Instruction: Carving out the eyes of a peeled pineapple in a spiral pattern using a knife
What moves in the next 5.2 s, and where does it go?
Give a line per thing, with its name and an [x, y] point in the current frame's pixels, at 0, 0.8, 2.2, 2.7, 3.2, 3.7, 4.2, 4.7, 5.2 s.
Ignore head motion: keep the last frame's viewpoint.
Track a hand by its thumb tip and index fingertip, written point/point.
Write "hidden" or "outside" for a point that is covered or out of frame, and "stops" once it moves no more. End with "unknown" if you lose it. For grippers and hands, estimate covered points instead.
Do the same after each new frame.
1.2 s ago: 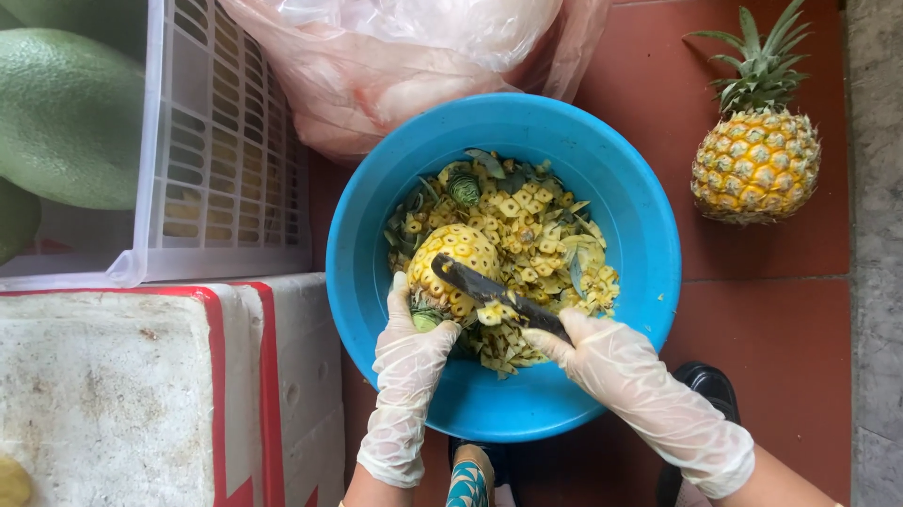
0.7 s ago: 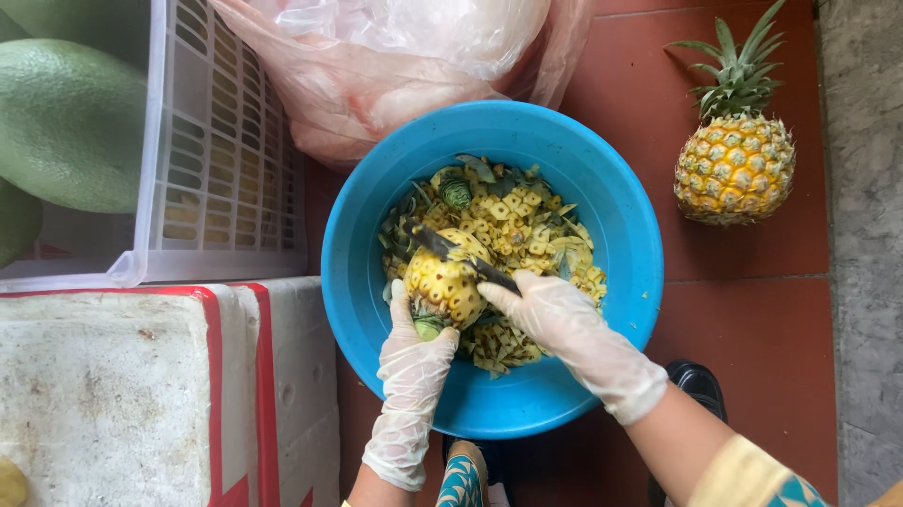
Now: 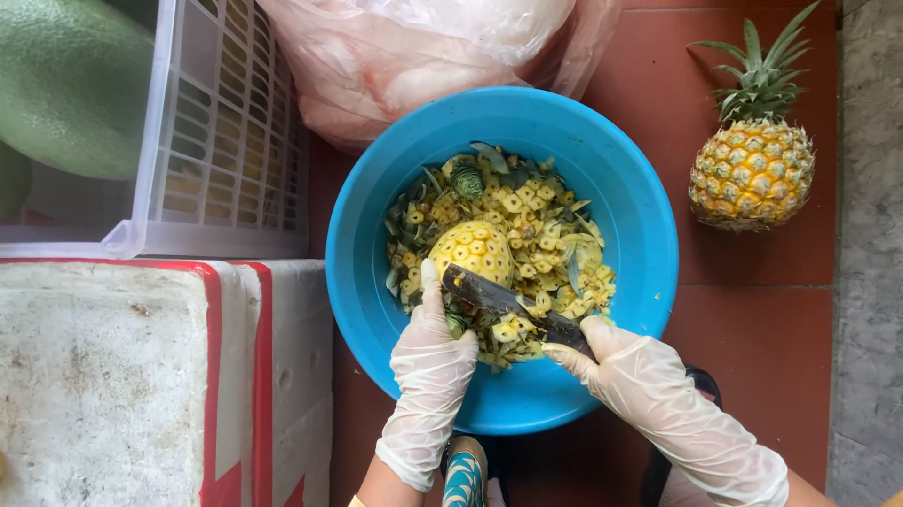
peeled yellow pineapple: [468, 265] [474, 257] [475, 274] [476, 266] [473, 282] [470, 285] [469, 286] [468, 270] [468, 265]
dark-bladed knife: [533, 315] [534, 298] [554, 287] [523, 283] [524, 265] [528, 267] [544, 269] [538, 315] [537, 308]
left hand: [458, 337]/[423, 261] [471, 333]/[429, 259] [453, 344]/[422, 267] [461, 338]/[437, 266] [460, 350]/[432, 274] [445, 357]/[424, 285] [445, 360]/[421, 287] [452, 349]/[417, 276] [457, 343]/[419, 275]
right hand: [555, 355]/[587, 338] [543, 334]/[580, 331] [564, 296]/[577, 337] [544, 325]/[583, 322] [531, 288]/[562, 307] [536, 290]/[565, 313] [551, 260]/[565, 319] [554, 350]/[593, 337] [549, 346]/[590, 345]

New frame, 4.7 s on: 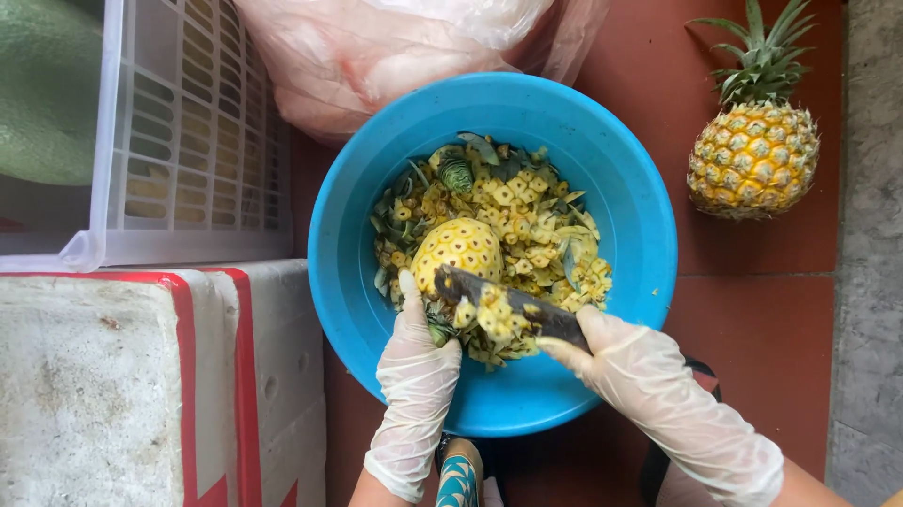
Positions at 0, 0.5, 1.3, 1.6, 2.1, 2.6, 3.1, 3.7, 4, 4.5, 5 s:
peeled yellow pineapple: [456, 265] [455, 259] [457, 277] [454, 274] [457, 271] [454, 277] [457, 282] [457, 278] [462, 267] [463, 276] [469, 279]
dark-bladed knife: [528, 310] [527, 303] [539, 243] [574, 265] [526, 306] [529, 294] [511, 266] [528, 245] [535, 321] [523, 249] [525, 253]
left hand: [441, 346]/[403, 273] [446, 340]/[406, 271] [447, 348]/[391, 272] [457, 325]/[431, 294] [467, 342]/[400, 289] [464, 340]/[400, 288] [461, 346]/[402, 284] [463, 340]/[400, 278] [477, 319]/[401, 274] [467, 328]/[399, 275] [471, 333]/[405, 277]
right hand: [545, 345]/[584, 331] [540, 341]/[582, 339] [550, 250]/[562, 307] [595, 265]/[582, 326] [546, 348]/[583, 333] [543, 330]/[577, 318] [520, 283]/[553, 309] [530, 244]/[549, 301] [563, 356]/[590, 332] [546, 295]/[570, 289] [526, 277]/[567, 296]

